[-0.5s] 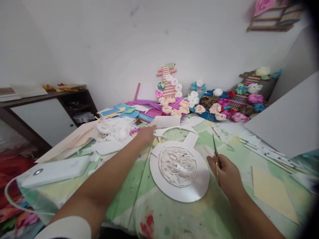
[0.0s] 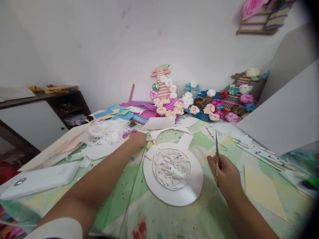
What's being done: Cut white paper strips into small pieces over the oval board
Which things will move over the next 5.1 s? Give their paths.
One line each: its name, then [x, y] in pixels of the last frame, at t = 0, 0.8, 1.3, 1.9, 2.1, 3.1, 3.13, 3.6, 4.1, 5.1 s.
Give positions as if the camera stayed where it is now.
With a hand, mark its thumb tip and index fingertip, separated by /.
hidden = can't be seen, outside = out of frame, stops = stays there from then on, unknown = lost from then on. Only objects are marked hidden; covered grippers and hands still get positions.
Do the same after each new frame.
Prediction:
gold-handled scissors: [217, 157] [216, 159] [194, 156] [178, 160] [176, 162] [183, 138] [183, 139] [182, 142] [183, 136] [173, 166]
large arched white paper offcut: [170, 129] [172, 129] [165, 110] [194, 120] [192, 120] [191, 120] [191, 120] [186, 127] stops
small white paper piece: hidden hidden hidden hidden hidden hidden hidden [174, 138] [167, 133] [155, 148]
thin curved white paper strip: [136, 140] [124, 142] stops
right hand: [208, 158]/[214, 168] [206, 159]/[212, 169] [187, 156]/[193, 166] [171, 162]/[175, 171] [168, 165]/[173, 174] [178, 135]/[184, 148] [179, 135]/[184, 147] [177, 145]/[176, 148] [182, 133]/[183, 146] [164, 168]/[171, 177]

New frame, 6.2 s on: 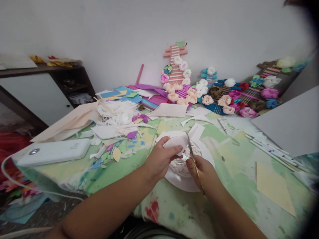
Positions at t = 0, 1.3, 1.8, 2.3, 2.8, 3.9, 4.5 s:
gold-handled scissors: [192, 156] [194, 173] [196, 162] [218, 153] [204, 154] [192, 160] [192, 160]
small white paper piece: [177, 142] [175, 154] [180, 159] [178, 153] [178, 151] stops
left hand: [183, 147]/[177, 141] [179, 158]/[171, 157] [184, 165]/[173, 163] [180, 158]/[179, 154] [178, 155]/[179, 151] [178, 152]/[180, 147] [178, 152]/[179, 147]
right hand: [185, 159]/[186, 166] [186, 175]/[191, 180] [187, 169]/[191, 179] [210, 153]/[205, 157] [196, 154]/[199, 160] [183, 162]/[192, 165] [183, 162]/[193, 167]

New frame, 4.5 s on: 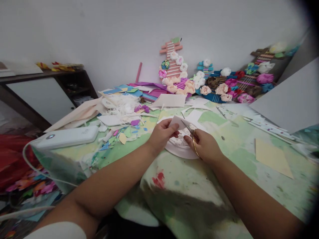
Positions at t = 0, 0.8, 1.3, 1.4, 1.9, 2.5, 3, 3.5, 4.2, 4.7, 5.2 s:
gold-handled scissors: [192, 135] [202, 129] [198, 136] [198, 136] [198, 139] [197, 138] [207, 126] [211, 126] [209, 128] [197, 136] [200, 141]
small white paper piece: [177, 123] [185, 122] [182, 128] [181, 129] [182, 133] [179, 131] [184, 127] [190, 133] [191, 132] [181, 125] [181, 128]
left hand: [179, 125]/[180, 122] [190, 124]/[189, 122] [189, 129]/[187, 129] [189, 130]/[186, 129] [187, 132]/[184, 133] [183, 130]/[183, 130] [185, 129]/[183, 123] [188, 134]/[189, 125] [192, 133]/[192, 131] [185, 126]/[183, 122] [187, 131]/[184, 126]
right hand: [185, 137]/[195, 142] [195, 130]/[203, 143] [193, 139]/[202, 149] [193, 140]/[203, 150] [193, 141]/[205, 157] [193, 136]/[202, 154] [197, 127]/[198, 135] [200, 132]/[199, 132] [196, 135]/[196, 139] [188, 140]/[195, 146] [193, 146]/[201, 151]

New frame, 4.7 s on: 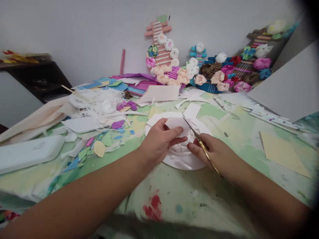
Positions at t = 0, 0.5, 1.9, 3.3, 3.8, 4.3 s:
gold-handled scissors: [198, 138] [203, 144] [202, 150] [202, 141] [224, 119] [217, 131]
small white paper piece: [177, 126] [177, 130] [180, 142] [179, 124] [159, 113] [164, 116]
left hand: [183, 128]/[179, 121] [185, 134]/[181, 127] [187, 142]/[185, 139] [180, 126]/[175, 124] [161, 113]/[156, 111] [166, 116]/[162, 115]
right hand: [188, 145]/[197, 150] [195, 152]/[203, 156] [200, 149]/[217, 173] [191, 149]/[201, 148] [216, 129]/[210, 127] [206, 138]/[213, 140]

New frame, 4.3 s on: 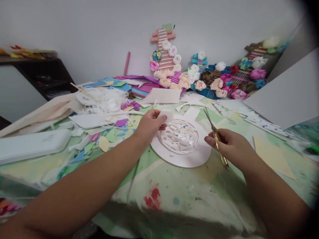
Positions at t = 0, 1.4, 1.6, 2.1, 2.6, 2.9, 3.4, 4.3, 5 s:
gold-handled scissors: [215, 133] [210, 141] [204, 145] [205, 147] [206, 147] [204, 147] [203, 147] [203, 146] [202, 152]
small white paper piece: [166, 117] [177, 126] [180, 128] [185, 131] [182, 128] [183, 131] [183, 131] [184, 135] [182, 137]
left hand: [169, 117]/[165, 115] [181, 123]/[177, 131] [181, 123]/[173, 136] [182, 133]/[176, 138] [181, 133]/[179, 133] [180, 137]/[181, 135] [178, 137]/[181, 134] [182, 140]/[181, 140] [185, 137]/[183, 133]
right hand: [205, 139]/[211, 141] [207, 151]/[211, 144] [201, 153]/[206, 151] [203, 155]/[211, 157] [203, 156]/[213, 159] [200, 155]/[207, 158] [198, 156]/[208, 158] [198, 154]/[207, 158] [202, 147]/[215, 173]

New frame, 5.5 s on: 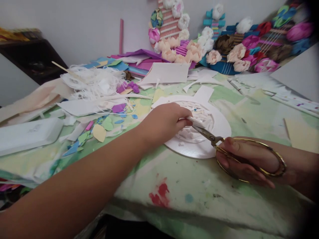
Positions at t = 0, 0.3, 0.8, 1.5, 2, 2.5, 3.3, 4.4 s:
gold-handled scissors: [219, 142] [220, 138] [223, 128] [223, 131] [226, 134] [225, 137] [223, 142] [226, 142]
small white paper piece: [195, 122] [187, 111] [191, 109] [199, 118] [199, 120] [197, 125] [192, 128] [192, 129]
left hand: [190, 122]/[190, 123] [185, 113]/[183, 114] [192, 112]/[190, 114] [197, 120]/[196, 123] [200, 122]/[199, 127] [199, 124]/[195, 129] [191, 126]/[187, 131] [193, 128]/[187, 134]
right hand: [220, 140]/[228, 168] [224, 131]/[231, 163] [214, 139]/[220, 138] [214, 141]/[225, 142] [219, 145]/[221, 148] unknown

